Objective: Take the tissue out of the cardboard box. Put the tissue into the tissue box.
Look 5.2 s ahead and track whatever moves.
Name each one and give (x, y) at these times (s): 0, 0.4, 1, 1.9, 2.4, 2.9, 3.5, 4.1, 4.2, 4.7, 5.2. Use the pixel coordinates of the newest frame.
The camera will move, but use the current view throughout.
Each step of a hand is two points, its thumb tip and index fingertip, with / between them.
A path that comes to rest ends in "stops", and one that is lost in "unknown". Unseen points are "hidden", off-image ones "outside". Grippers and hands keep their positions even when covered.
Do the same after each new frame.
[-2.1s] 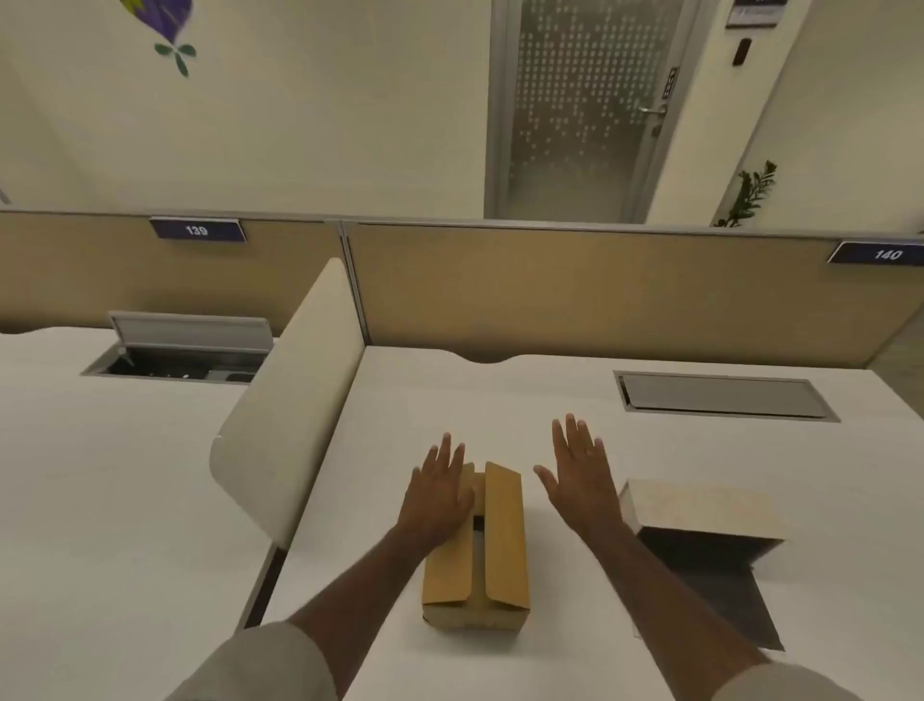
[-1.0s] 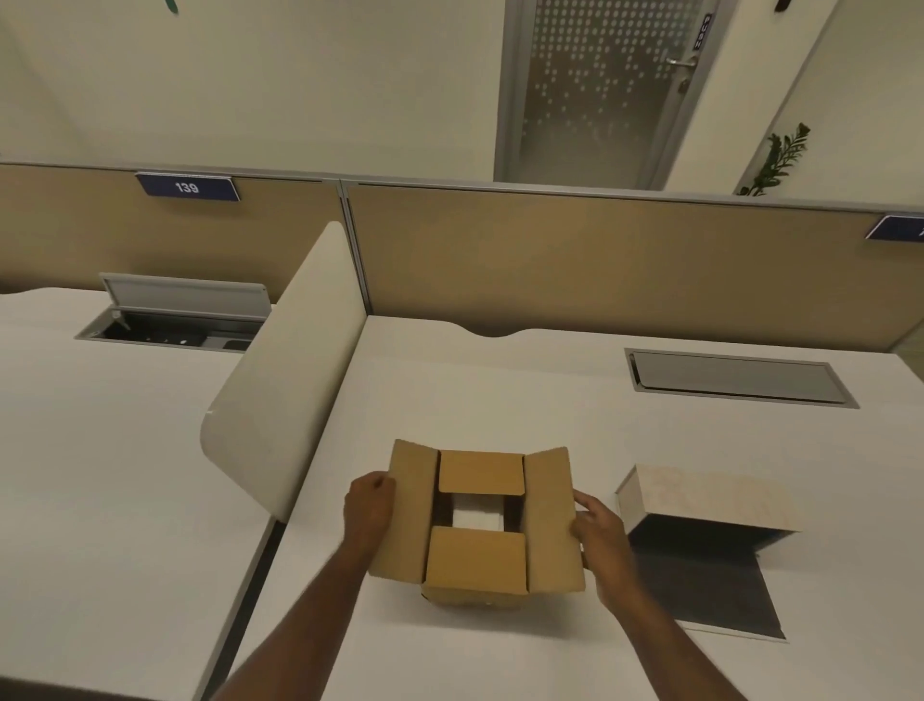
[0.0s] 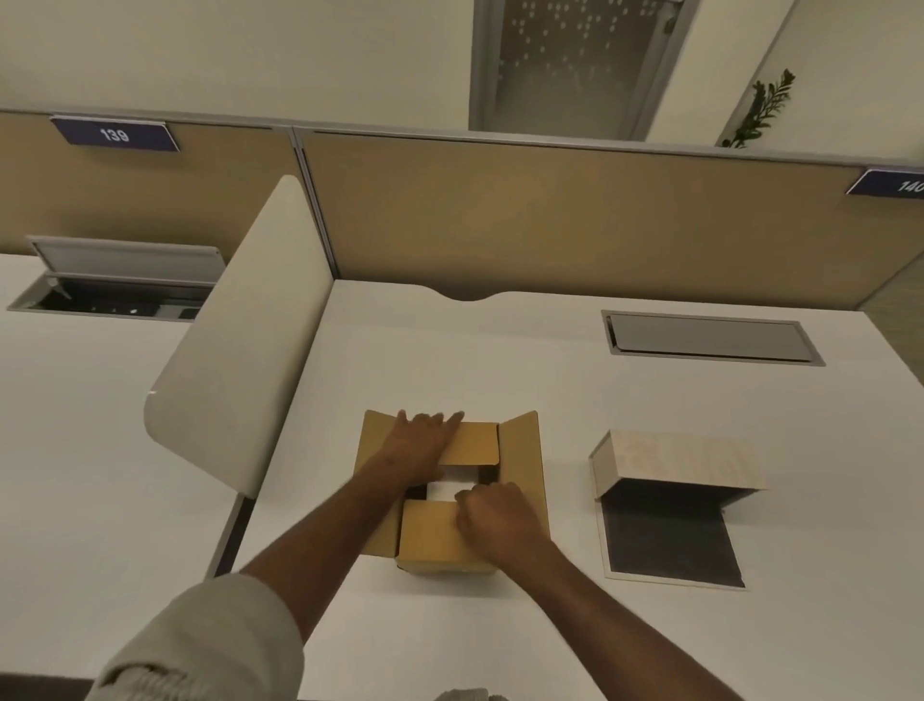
stack of white tissues: (450, 489) (450, 489) (450, 489) (454, 496) (459, 496) (459, 475) (460, 457) (521, 485) (548, 489) (681, 518) (695, 545)
left hand: (442, 475)/(457, 410) (442, 406)/(441, 373) (439, 404)/(412, 363) (453, 485)/(430, 493) (466, 489)/(452, 493) (474, 482)/(447, 465) (472, 483)/(445, 426) (497, 516)/(493, 456) (517, 517)/(514, 463) (641, 540)/(624, 489) (663, 564)/(648, 515)
right hand: (463, 502)/(468, 508) (480, 567)/(459, 526) (468, 573)/(454, 524) (451, 440)/(464, 408) (451, 441)/(465, 408) (458, 419)/(462, 371) (480, 469)/(460, 422) (554, 510)/(541, 453) (584, 513)/(571, 458) (717, 535)/(698, 486) (729, 567)/(714, 528)

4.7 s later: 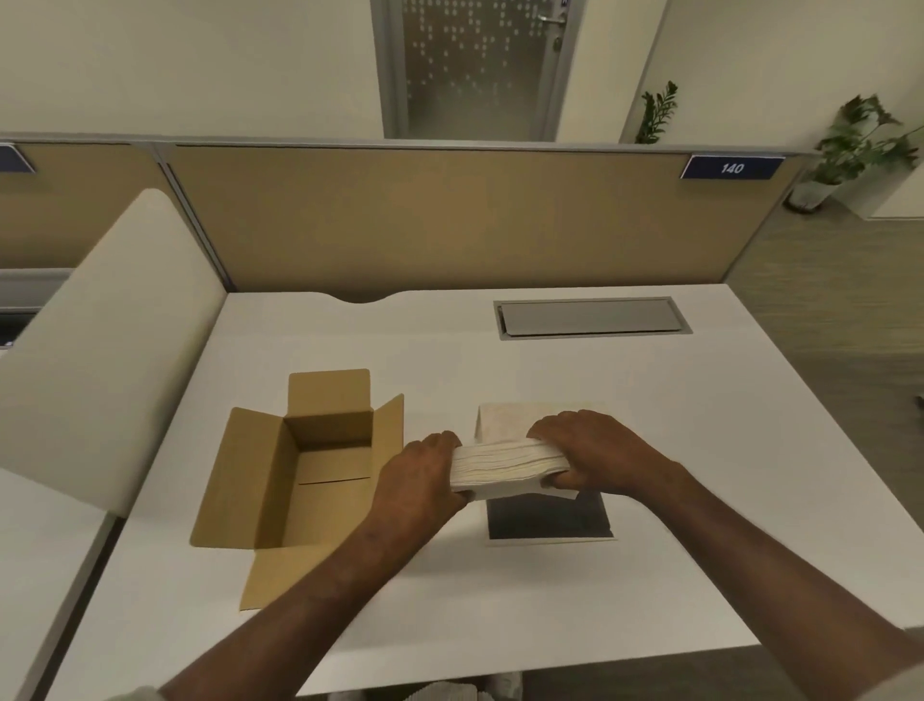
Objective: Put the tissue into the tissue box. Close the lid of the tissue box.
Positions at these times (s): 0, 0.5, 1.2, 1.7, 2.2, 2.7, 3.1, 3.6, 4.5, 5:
stack of white tissues: (508, 467) (556, 495) (551, 492) (560, 472) (558, 466) (558, 465) (558, 465) stops
beige lidded tissue box: (546, 470) (546, 470) (546, 470) (546, 470) (546, 470) (546, 470) (546, 470) (546, 470) (550, 460) (555, 487)
left hand: (475, 492)/(460, 448) (523, 521)/(510, 477) (499, 524)/(487, 488) (507, 478)/(498, 485) (506, 470)/(480, 488) (503, 465)/(450, 449) (502, 467)/(427, 446) (469, 456)/(445, 436) (487, 406)/(496, 430) (493, 502)/(486, 478)
right hand: (544, 480)/(530, 438) (579, 514)/(569, 481) (589, 523)/(587, 486) (596, 484)/(607, 461) (589, 474)/(604, 460) (585, 470)/(612, 453) (590, 469)/(636, 447) (617, 438)/(627, 428) (603, 413)/(598, 435) (617, 496)/(608, 464)

